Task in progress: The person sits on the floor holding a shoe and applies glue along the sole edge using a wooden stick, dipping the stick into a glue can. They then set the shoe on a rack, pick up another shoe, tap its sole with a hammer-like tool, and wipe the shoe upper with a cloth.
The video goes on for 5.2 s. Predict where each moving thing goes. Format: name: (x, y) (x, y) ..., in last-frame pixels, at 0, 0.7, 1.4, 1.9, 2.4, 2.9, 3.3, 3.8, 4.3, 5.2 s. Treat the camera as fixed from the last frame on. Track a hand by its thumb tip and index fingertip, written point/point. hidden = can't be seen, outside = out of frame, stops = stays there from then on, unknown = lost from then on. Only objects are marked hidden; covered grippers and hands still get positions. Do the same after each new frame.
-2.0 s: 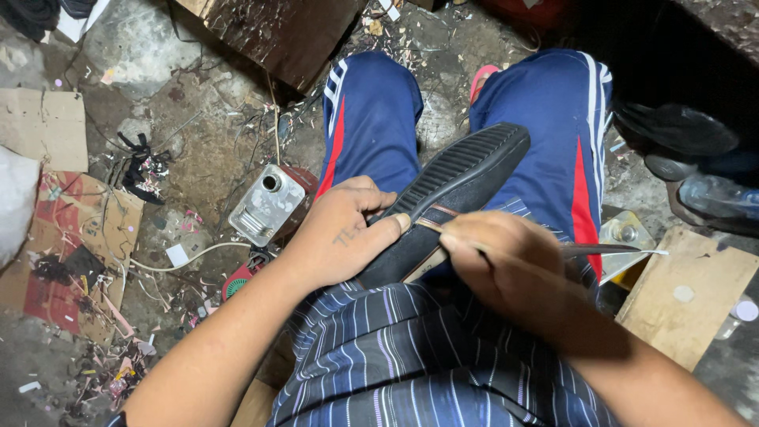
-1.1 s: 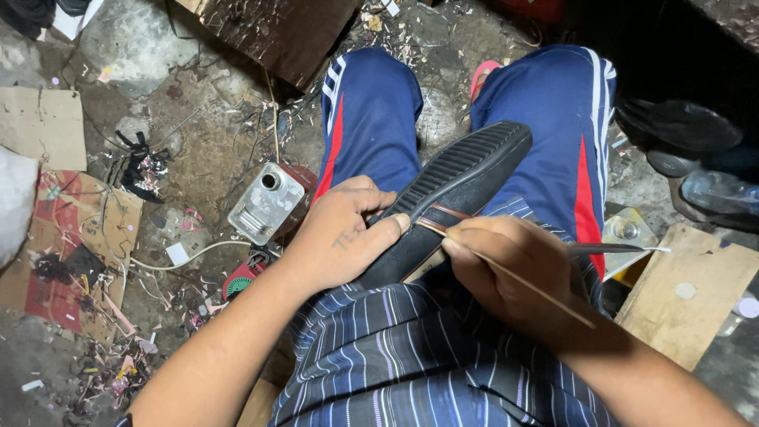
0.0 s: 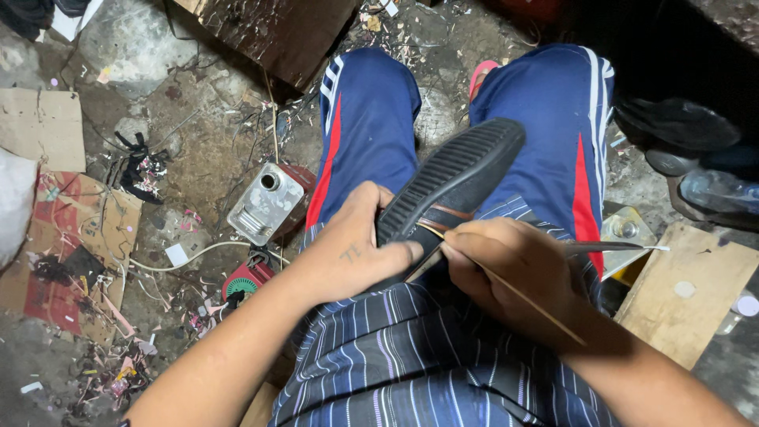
black loafer with brown strap: (448, 190) (423, 127) (426, 125) (427, 132) (422, 133) (421, 129) (453, 174) (469, 192) (461, 193) (461, 185)
thin wooden stick: (502, 282) (644, 248) (498, 198) (484, 173) (491, 163) (490, 162) (697, 111) (652, 36) (656, 58) (641, 244)
left hand: (411, 249)/(390, 216) (404, 242)/(356, 163) (416, 239)/(370, 172) (423, 243)/(371, 180) (423, 240)/(368, 179) (418, 238)/(369, 181) (403, 266)/(406, 199) (410, 286)/(415, 215) (394, 173)/(444, 126) (425, 190)/(470, 143)
right hand: (448, 252)/(453, 240) (617, 236)/(600, 222) (449, 216)/(468, 176) (435, 209)/(467, 155) (432, 215)/(464, 156) (434, 224)/(465, 160) (618, 121)/(588, 90) (638, 44)/(541, 27) (635, 78)/(530, 34) (516, 233)/(509, 221)

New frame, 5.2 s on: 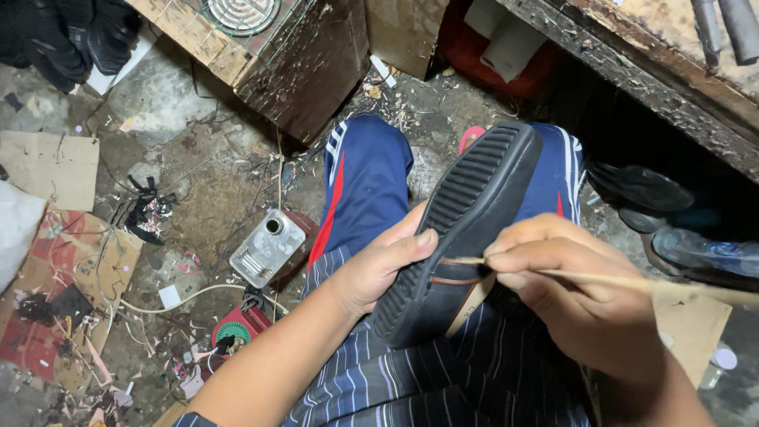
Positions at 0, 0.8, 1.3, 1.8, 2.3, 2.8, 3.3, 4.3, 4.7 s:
thin wooden stick: (605, 280) (577, 295) (574, 304) (598, 260) (590, 279) (596, 251) (597, 245) (599, 236) (590, 262)
left hand: (432, 234)/(466, 197) (437, 237)/(457, 190) (437, 243)/(457, 193) (433, 240)/(459, 198) (431, 237)/(457, 194) (435, 237)/(459, 196) (433, 234)/(457, 196) (438, 239)/(452, 189) (435, 236)/(449, 189)
right hand: (507, 271)/(502, 261) (489, 277)/(486, 264) (476, 267)/(480, 254) (489, 269)/(495, 252) (479, 263)/(486, 253) (486, 259)/(497, 246) (482, 258)/(492, 243) (484, 258)/(494, 243) (489, 257)/(499, 255)

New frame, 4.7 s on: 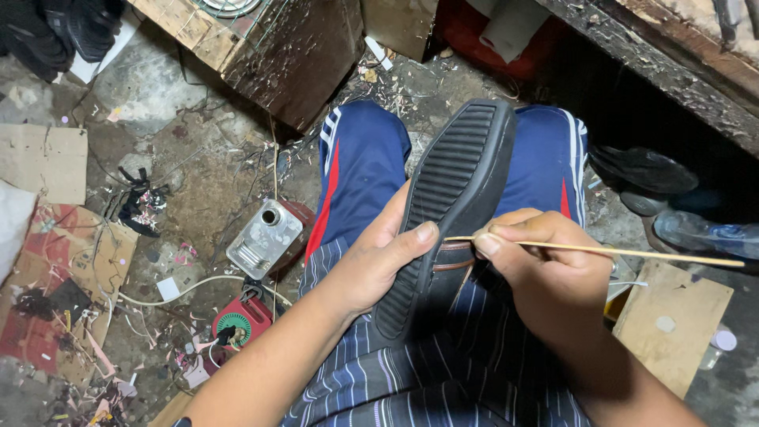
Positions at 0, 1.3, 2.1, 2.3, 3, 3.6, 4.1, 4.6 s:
black loafer with brown strap: (448, 215) (410, 242) (400, 235) stops
thin wooden stick: (593, 249) (601, 226) (533, 177) (522, 175) (566, 127) (435, 107) (430, 90) (437, 85)
red metal glue can: (269, 238) (269, 238) (269, 238) (260, 238) (263, 164) (259, 145) (257, 148) (250, 149)
left hand: (433, 225)/(447, 176) (426, 222)/(452, 202) (244, 234)/(219, 249) (245, 233)/(244, 238) (235, 188)/(250, 178) (323, 174)/(318, 149) (330, 191)/(305, 137) (326, 198)/(307, 136)
right hand: (489, 246)/(499, 243) (522, 225)/(520, 219) (513, 181)/(515, 183) (490, 182)/(490, 182) (538, 131)/(538, 127) (398, 125)/(399, 113) (395, 115)/(406, 113) (402, 106)/(414, 111)

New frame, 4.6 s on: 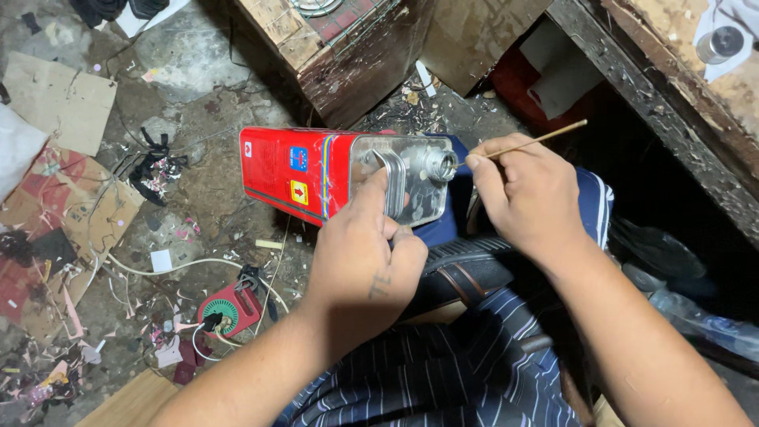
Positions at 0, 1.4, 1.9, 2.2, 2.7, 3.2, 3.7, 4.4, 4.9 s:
black loafer with brown strap: (460, 275) (460, 275) (460, 275) (451, 283) (458, 285) (454, 289) (459, 292) (465, 297) (457, 294)
thin wooden stick: (516, 147) (635, 224) (570, 251) (576, 270) (583, 303) (579, 305) (573, 317) (546, 345) (544, 346)
red metal glue can: (346, 177) (258, 230) (263, 243) stops
left hand: (399, 234)/(388, 169) (223, 205)/(230, 211) (243, 178)/(243, 179) (410, 220)/(420, 209) (446, 266)/(453, 253) (455, 264)/(450, 262) (459, 266)/(454, 265) (464, 276)/(461, 274) (457, 277)/(455, 275)
right hand: (477, 158)/(485, 164) (636, 229)/(626, 234) (549, 255)/(541, 252) (549, 273)/(544, 271) (536, 297)/(539, 294) (528, 292)/(534, 292) (521, 303)/(521, 302) (505, 312)/(519, 313) (492, 313)/(507, 315)

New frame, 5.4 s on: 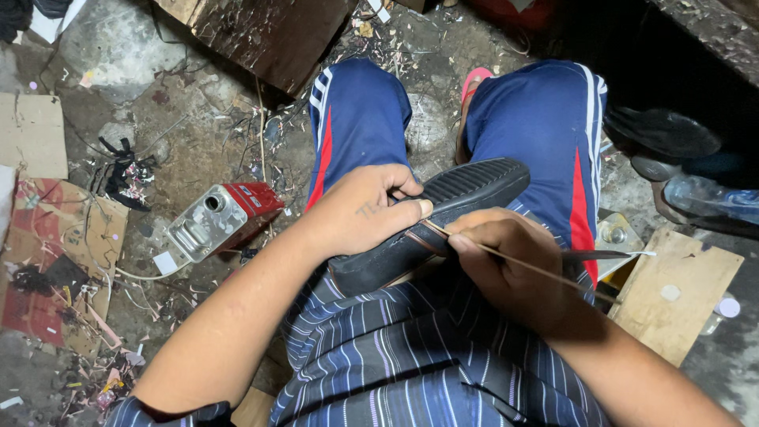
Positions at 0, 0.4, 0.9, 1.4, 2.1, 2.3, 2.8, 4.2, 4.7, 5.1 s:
black loafer with brown strap: (425, 223) (425, 220) (425, 222) (424, 220) (424, 220) (425, 221) (425, 220) (410, 214) stops
thin wooden stick: (522, 263) (538, 260) (538, 264) (535, 263) (523, 270) (508, 270) (569, 235) (510, 200) (518, 199) (516, 196)
left hand: (426, 209)/(425, 204) (425, 206)/(424, 206) (428, 208)/(428, 205) (427, 208)/(422, 204) (426, 209)/(420, 201) (427, 209)/(424, 204) (426, 207)/(428, 199) (398, 189)/(426, 196) (407, 185)/(428, 207) (406, 183)/(428, 207)
right hand: (451, 241)/(468, 235) (465, 236)/(478, 228) (461, 236)/(476, 230) (460, 235)/(472, 227) (454, 238)/(462, 234) (448, 239)/(458, 232) (483, 222)/(494, 220) (464, 223)/(449, 206) (465, 224)/(445, 214) (459, 222)/(441, 215)

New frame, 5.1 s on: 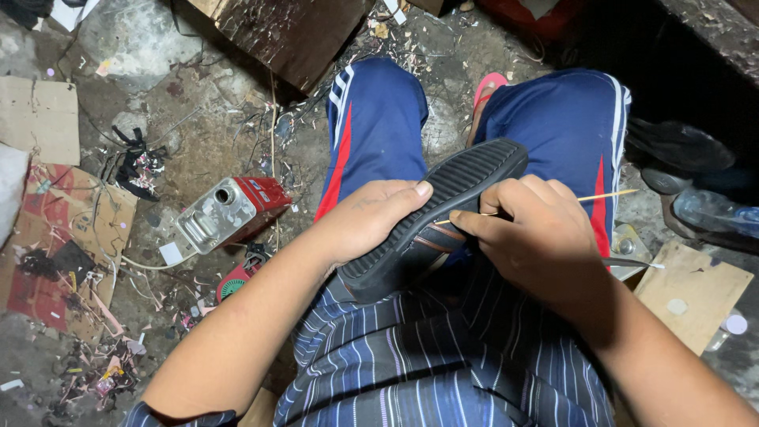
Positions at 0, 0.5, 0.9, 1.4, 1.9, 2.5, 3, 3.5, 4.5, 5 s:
black loafer with brown strap: (431, 219) (429, 217) (429, 218) (427, 215) (425, 215) (424, 216) (418, 207) (409, 207) (425, 170) (376, 129)
thin wooden stick: (535, 206) (530, 211) (531, 211) (548, 186) (534, 211) (531, 209) (584, 196) (546, 155) (526, 134) (515, 180)
left hand: (424, 187)/(443, 212) (424, 185)/(441, 213) (422, 183)/(439, 212) (411, 188)/(438, 203) (415, 191)/(438, 207) (418, 188)/(440, 205) (404, 190)/(430, 196) (386, 200)/(421, 189) (434, 231)/(423, 133) (236, 50)/(295, 52)
right hand: (476, 228)/(459, 221) (474, 225)/(456, 213) (475, 227)/(455, 213) (561, 197)/(556, 174) (484, 232)/(462, 217) (471, 222)/(452, 209) (578, 202)/(576, 174) (526, 172)/(521, 130) (485, 171)/(471, 119) (494, 214)/(529, 136)

